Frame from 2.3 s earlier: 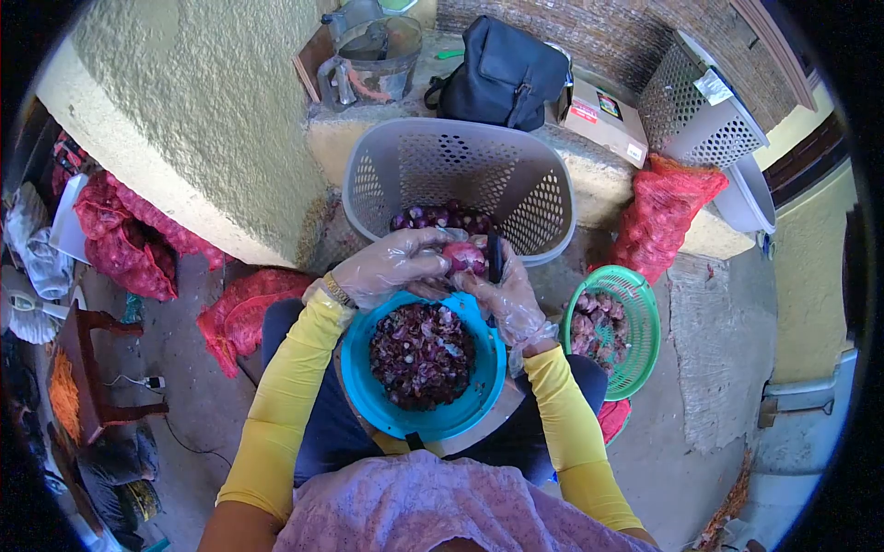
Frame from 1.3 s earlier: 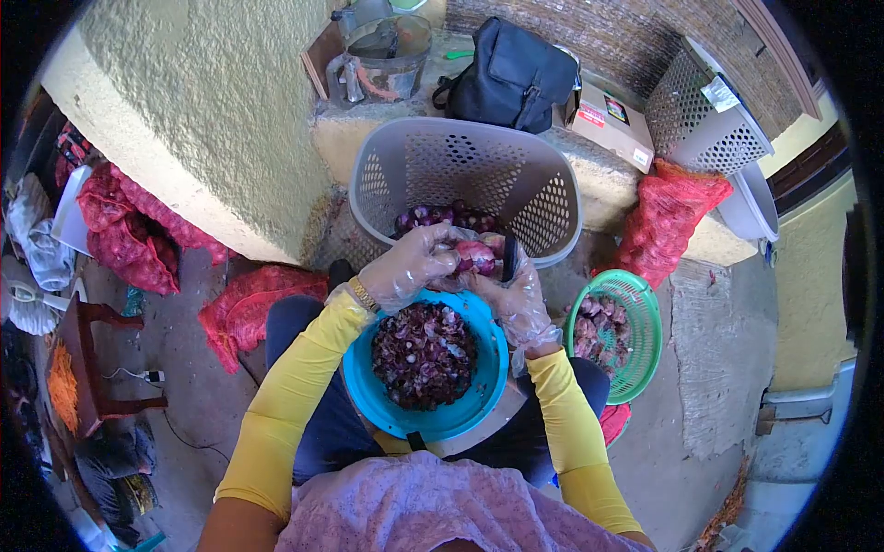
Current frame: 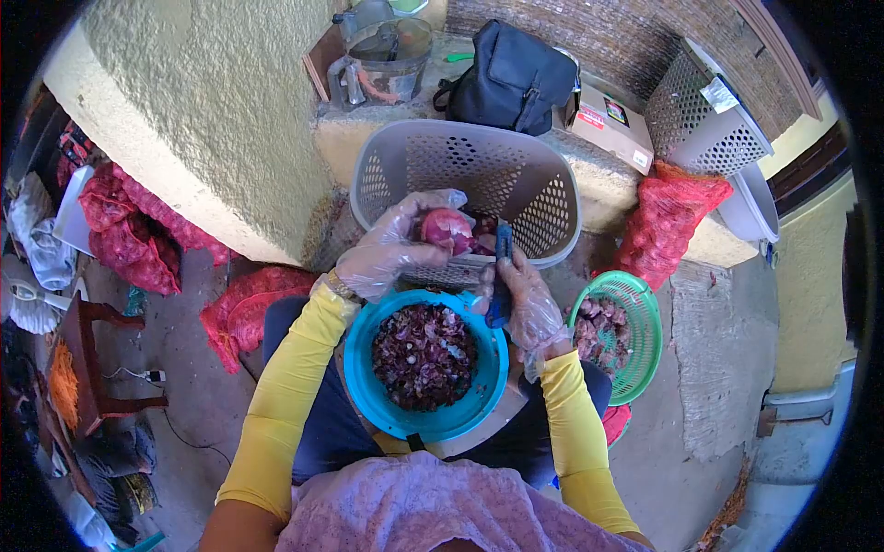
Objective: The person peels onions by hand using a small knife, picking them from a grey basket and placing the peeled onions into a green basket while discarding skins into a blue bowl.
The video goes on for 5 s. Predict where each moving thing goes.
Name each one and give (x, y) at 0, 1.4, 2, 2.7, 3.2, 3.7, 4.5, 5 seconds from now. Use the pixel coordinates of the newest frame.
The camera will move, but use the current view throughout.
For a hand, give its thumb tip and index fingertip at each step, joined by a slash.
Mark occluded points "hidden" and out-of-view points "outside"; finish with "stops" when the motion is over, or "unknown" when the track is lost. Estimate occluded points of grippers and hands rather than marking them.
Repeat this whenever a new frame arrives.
red onion: (445, 230) (453, 250) (459, 258) (459, 266) (440, 247) (438, 235) (421, 226) (433, 257)
small blue-handled knife: (501, 269) (488, 281) (484, 281) (475, 283) (475, 315) (499, 218) (501, 235) (473, 258)
left hand: (446, 260)/(453, 199) (457, 271)/(451, 223) (461, 278)/(457, 229) (460, 282)/(456, 235) (444, 248)/(438, 224) (419, 211)/(449, 206) (395, 199)/(444, 216) (422, 211)/(461, 247)
right hand: (501, 260)/(488, 250) (488, 316)/(501, 278) (487, 312)/(495, 277) (479, 325)/(485, 289) (476, 343)/(484, 310) (506, 232)/(485, 229) (493, 239)/(481, 215) (444, 281)/(470, 258)

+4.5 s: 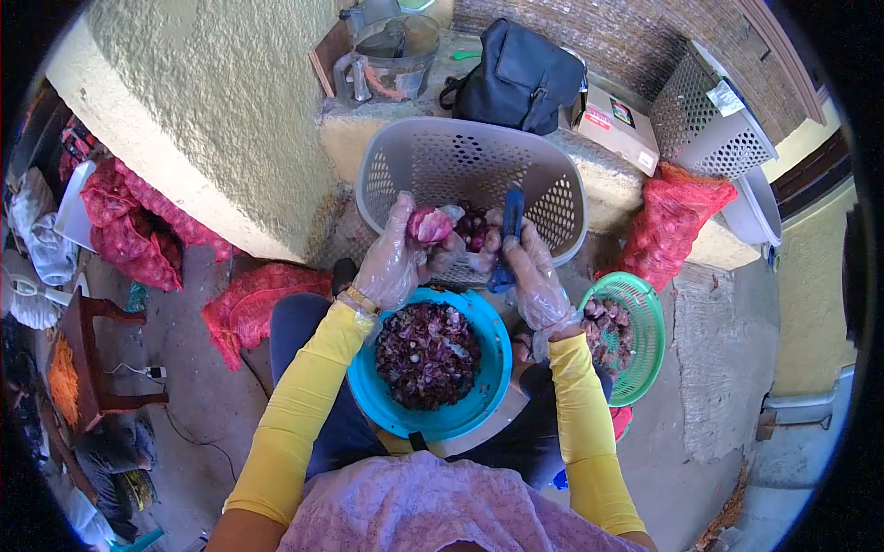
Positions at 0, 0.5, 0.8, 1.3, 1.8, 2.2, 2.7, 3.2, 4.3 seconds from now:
red onion: (430, 225) (441, 256) (442, 257) (442, 258) (443, 260) (443, 258) (446, 258) (449, 253) (447, 259)
small blue-handled knife: (510, 235) (482, 258) (477, 260) (474, 264) (473, 264) (468, 277) (471, 269) (456, 301) (476, 268)
left hand: (403, 197)/(452, 215) (431, 210)/(469, 246) (433, 213)/(467, 251) (435, 215)/(472, 252) (436, 215)/(475, 253) (433, 215)/(470, 248) (439, 219)/(474, 248) (435, 215)/(457, 240) (438, 223)/(473, 248)
right hand: (502, 239)/(490, 215) (452, 281)/(479, 258) (452, 284)/(475, 261) (448, 284)/(471, 264) (447, 285)/(472, 264) (446, 291)/(469, 268) (444, 286)/(472, 263) (446, 318)/(457, 290) (451, 286)/(474, 267)

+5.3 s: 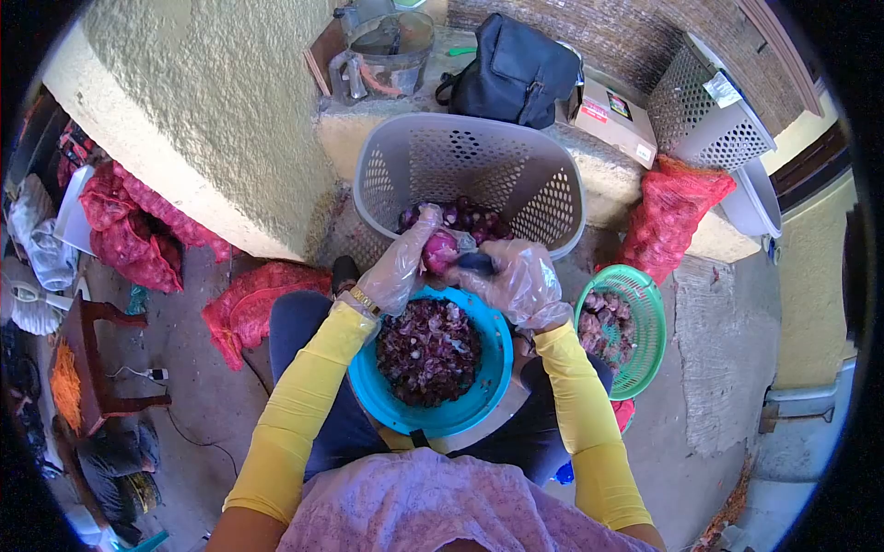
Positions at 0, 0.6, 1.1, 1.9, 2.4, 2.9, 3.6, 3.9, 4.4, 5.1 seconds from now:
small blue-handled knife: (472, 262) (479, 253) (475, 256) (456, 287) (476, 255) (470, 265) (472, 257) (466, 271) (480, 256) (470, 266)
right hand: (452, 283)/(476, 264) (454, 267)/(482, 253) (451, 264)/(461, 268) (440, 316)/(469, 289) (450, 275)/(470, 256) (443, 279)/(464, 263) (447, 274)/(467, 262) (443, 281)/(459, 268) (448, 287)/(475, 258) (451, 277)/(469, 266)

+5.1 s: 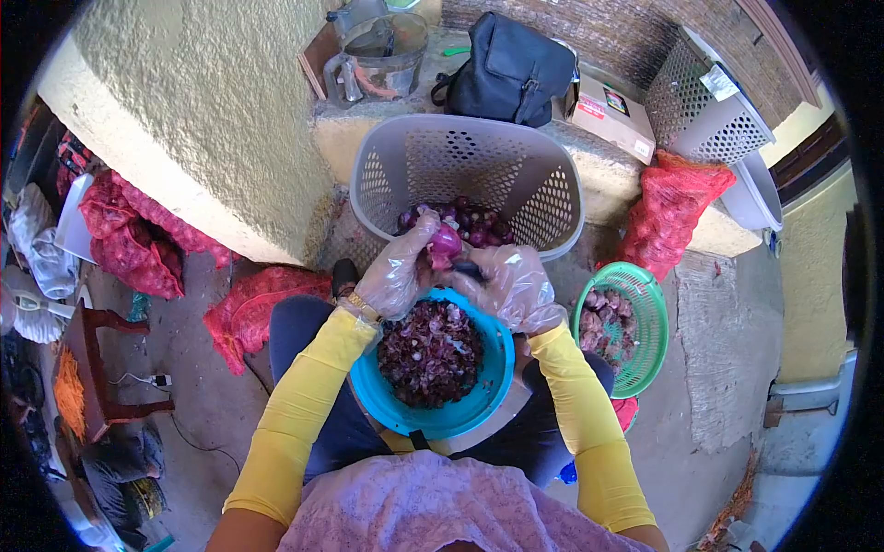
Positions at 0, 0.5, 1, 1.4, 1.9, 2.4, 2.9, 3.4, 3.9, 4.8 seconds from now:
red onion: (443, 244) (448, 247) (439, 252) (441, 264) (443, 267) (441, 265) (451, 249) (445, 241) (444, 248) (452, 257)
small blue-handled knife: (467, 268) (463, 276) (477, 268) (476, 265) (476, 264) (473, 269) (488, 255) (457, 301) (476, 252) (496, 257)
left hand: (426, 219)/(454, 231) (431, 222)/(458, 227) (427, 215)/(461, 229) (431, 224)/(462, 242) (435, 223)/(461, 232) (430, 221)/(463, 235) (435, 223)/(464, 224) (428, 221)/(447, 226) (436, 229)/(453, 219) (453, 246)/(457, 239)
right hand: (447, 278)/(466, 267) (449, 293)/(468, 267) (446, 307)/(469, 271) (445, 296)/(465, 259) (447, 295)/(466, 256) (449, 292)/(465, 260) (461, 269)/(480, 258) (448, 321)/(473, 295) (437, 283)/(466, 234) (470, 268)/(464, 260)

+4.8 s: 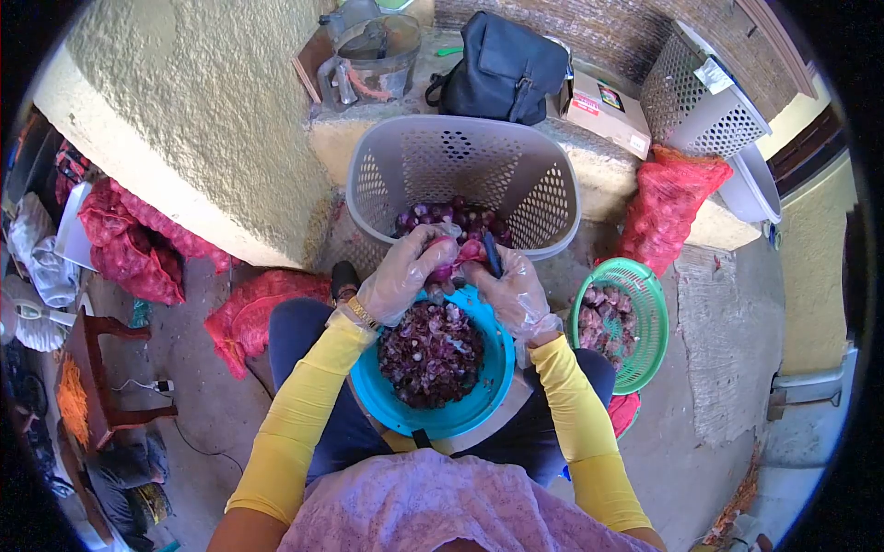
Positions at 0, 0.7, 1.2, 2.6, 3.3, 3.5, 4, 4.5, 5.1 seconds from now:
red onion: (447, 257) (412, 240) (437, 242) (452, 241) stops
small blue-handled knife: (492, 255) (466, 324) (489, 309) (475, 262) (471, 252) (468, 250) stops
left hand: (448, 245)/(453, 239) (411, 221)/(420, 209) (449, 258)/(441, 226) (455, 254)/(459, 220) (458, 251)/(458, 220) (457, 249)/(456, 219) (454, 248)/(452, 215) (449, 261)/(458, 218) (449, 261)/(456, 220)
right hand: (465, 267)/(459, 259) (454, 346)/(472, 309) (486, 326)/(493, 291) (477, 298)/(488, 257) (466, 303)/(488, 254) (464, 307)/(487, 248) (464, 299)/(481, 249) (473, 291)/(479, 247) (466, 291)/(479, 248)

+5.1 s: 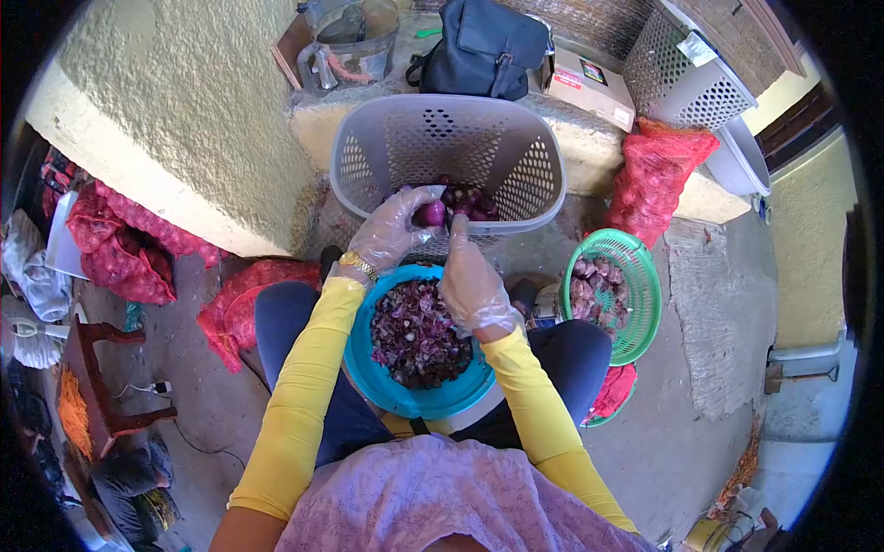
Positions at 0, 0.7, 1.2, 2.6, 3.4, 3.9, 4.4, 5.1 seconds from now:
small blue-handled knife: (449, 222) (448, 224) (448, 230) (448, 231) (445, 230) (440, 229) (439, 231) (439, 240)
right hand: (454, 263)/(465, 220) (455, 271)/(467, 218) (449, 284)/(455, 235) (452, 276)/(458, 226) (449, 275)/(459, 227) (442, 280)/(457, 221) (437, 283)/(453, 229) (434, 283)/(451, 242)

